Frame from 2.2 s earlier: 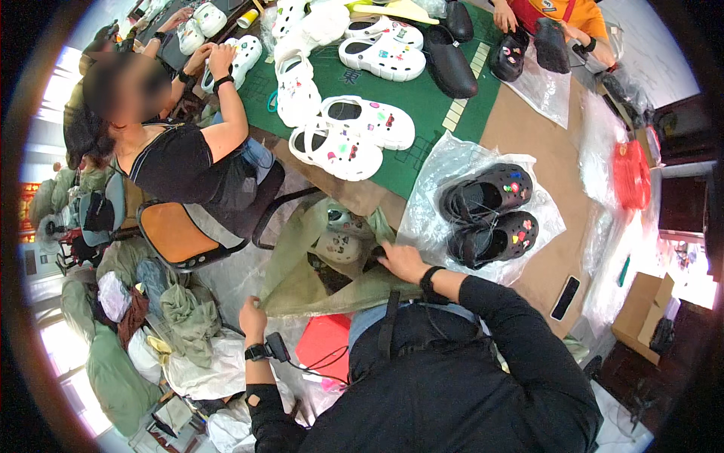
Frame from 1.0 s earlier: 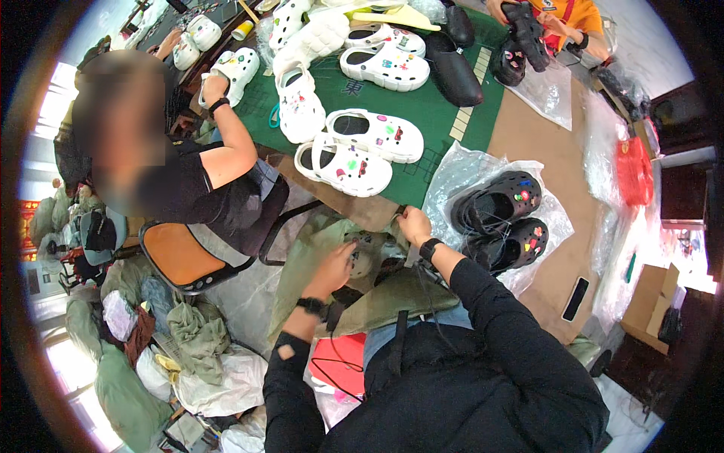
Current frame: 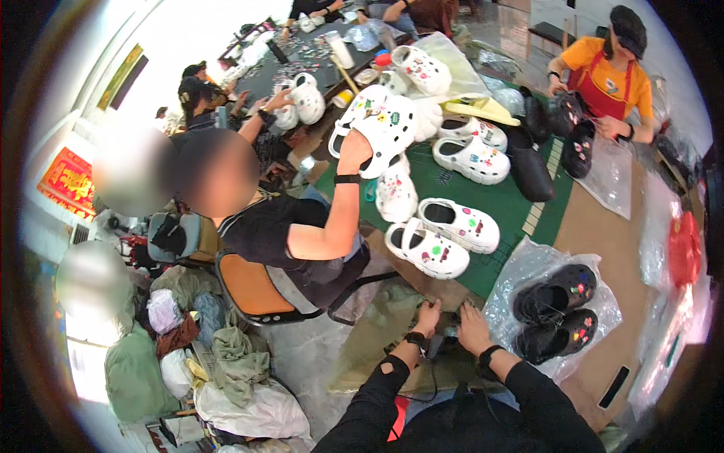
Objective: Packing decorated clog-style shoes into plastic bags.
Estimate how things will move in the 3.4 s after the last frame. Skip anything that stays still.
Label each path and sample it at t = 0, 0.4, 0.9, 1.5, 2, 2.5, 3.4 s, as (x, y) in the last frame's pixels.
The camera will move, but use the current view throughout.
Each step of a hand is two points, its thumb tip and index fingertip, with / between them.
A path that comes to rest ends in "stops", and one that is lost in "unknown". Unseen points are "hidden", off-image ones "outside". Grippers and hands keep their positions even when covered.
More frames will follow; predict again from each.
green woven sack: (390, 337) (434, 329) (476, 354) stops
pair of black clogs with colorful charms: (555, 314) (555, 314) (555, 314) (563, 309) (600, 323) stops
left hand: (438, 299)/(435, 302) (427, 294)/(428, 302) (502, 339)/(505, 330) (487, 334)/(488, 328) (629, 307)/(634, 332) (566, 238)/(586, 261) (513, 211)/(516, 248)
right hand: (459, 326)/(464, 306) (462, 324)/(463, 310) (534, 313)/(551, 295) (556, 314)/(560, 311) (537, 349)/(524, 340) (494, 355)/(495, 350) (499, 362)/(498, 356)

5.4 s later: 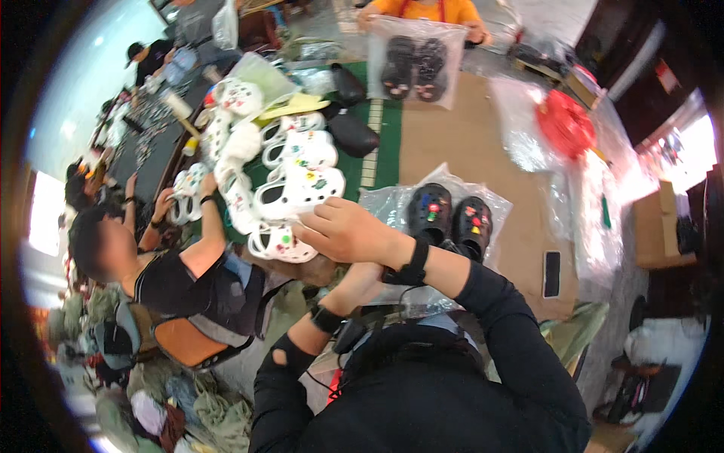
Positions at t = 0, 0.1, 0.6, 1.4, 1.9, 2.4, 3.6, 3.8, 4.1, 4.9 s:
left hand: (387, 251)/(404, 246) (384, 243)/(407, 243) (416, 279)/(422, 263) (427, 290)/(426, 269) (400, 273)/(416, 264) (436, 296)/(447, 288) (428, 296)/(437, 285) (426, 298)/(439, 289) (417, 299)/(433, 291) (279, 156)/(312, 163)
right hand: (319, 241)/(302, 230) (328, 223)/(315, 211) (358, 192)/(357, 184) (360, 191)/(361, 182) (339, 306)/(330, 300) (360, 388)/(349, 382) (359, 382)/(352, 371) (362, 381)/(354, 371) (356, 376)/(353, 368) (346, 283)/(337, 275)

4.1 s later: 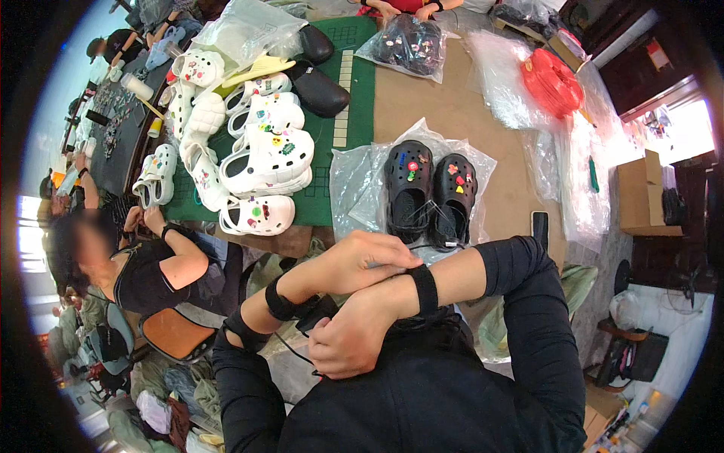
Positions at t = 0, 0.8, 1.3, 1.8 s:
left hand: (398, 270)/(416, 261) (223, 122)/(255, 123) (171, 140)/(178, 151) (175, 143)/(174, 156)
right hand: (340, 358)/(336, 349) (318, 256)/(308, 249) (314, 266)/(306, 260) (303, 258)/(297, 253)

